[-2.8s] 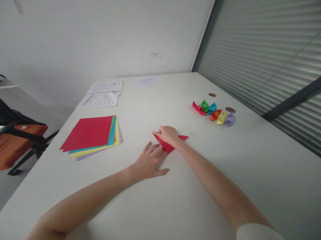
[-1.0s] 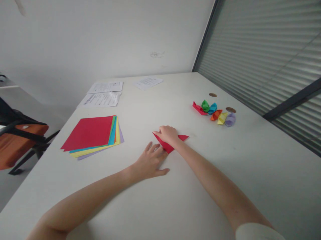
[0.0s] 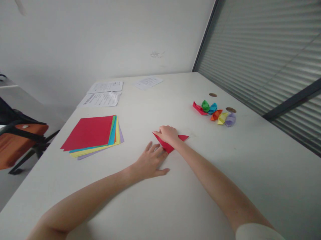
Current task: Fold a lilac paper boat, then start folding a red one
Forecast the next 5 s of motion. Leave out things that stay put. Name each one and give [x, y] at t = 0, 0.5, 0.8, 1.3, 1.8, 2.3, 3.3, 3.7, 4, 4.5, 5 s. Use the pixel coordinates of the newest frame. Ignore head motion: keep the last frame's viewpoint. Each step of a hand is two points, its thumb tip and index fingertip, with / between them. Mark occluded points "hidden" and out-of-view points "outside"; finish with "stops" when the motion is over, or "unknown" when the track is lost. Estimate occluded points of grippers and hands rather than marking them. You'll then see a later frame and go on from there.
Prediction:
left hand: [169, 171]/[169, 153] [169, 171]/[169, 153] [169, 172]/[168, 155] [169, 171]/[169, 156] [168, 168]/[170, 156] [166, 165]/[170, 155] [165, 161]/[172, 156] [165, 162]/[172, 156] stops

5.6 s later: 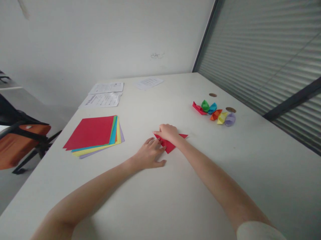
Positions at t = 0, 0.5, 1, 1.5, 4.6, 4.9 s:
red folded paper triangle: [169, 143] [168, 141] [169, 142] [170, 141] [163, 143] [164, 135]
right hand: [154, 131]/[161, 132] [171, 138]/[175, 137] [175, 139]/[179, 138] [175, 139]/[180, 138] [171, 141]/[171, 139] [173, 134]/[173, 133]

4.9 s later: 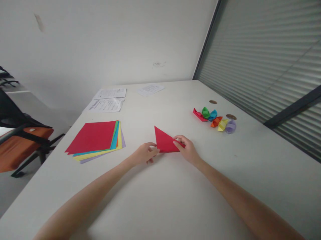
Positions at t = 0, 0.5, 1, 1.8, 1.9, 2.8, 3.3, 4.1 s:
red folded paper triangle: [165, 142] [172, 145] [164, 130] [161, 129] stops
left hand: [162, 151]/[160, 149] [167, 147]/[164, 151] [156, 128]/[155, 127] [152, 123]/[152, 123] [151, 123]/[151, 124] [150, 123]/[150, 125] [150, 123]/[149, 125] [151, 124]/[150, 122]
right hand: [174, 142]/[173, 140] [172, 140]/[173, 136] [169, 116]/[169, 121] [173, 116]/[173, 118] [173, 116]/[173, 119] [176, 114]/[175, 117] stops

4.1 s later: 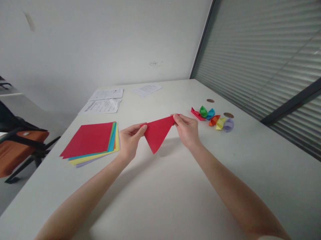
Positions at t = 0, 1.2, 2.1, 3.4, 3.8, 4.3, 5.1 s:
red folded paper triangle: [157, 131] [157, 132] [157, 133] [157, 144] [158, 147] [158, 145] [161, 153]
left hand: [146, 126]/[145, 124] [145, 125]/[146, 126] [144, 125]/[145, 128] [154, 133]/[154, 133] [154, 132]/[154, 134] [153, 132]/[152, 135] [160, 138]/[159, 141]
right hand: [174, 115]/[171, 120] [175, 115]/[172, 122] [176, 115]/[172, 121] [161, 133]/[161, 135] [160, 134]/[160, 137] [162, 134]/[161, 136] [156, 134]/[156, 137]

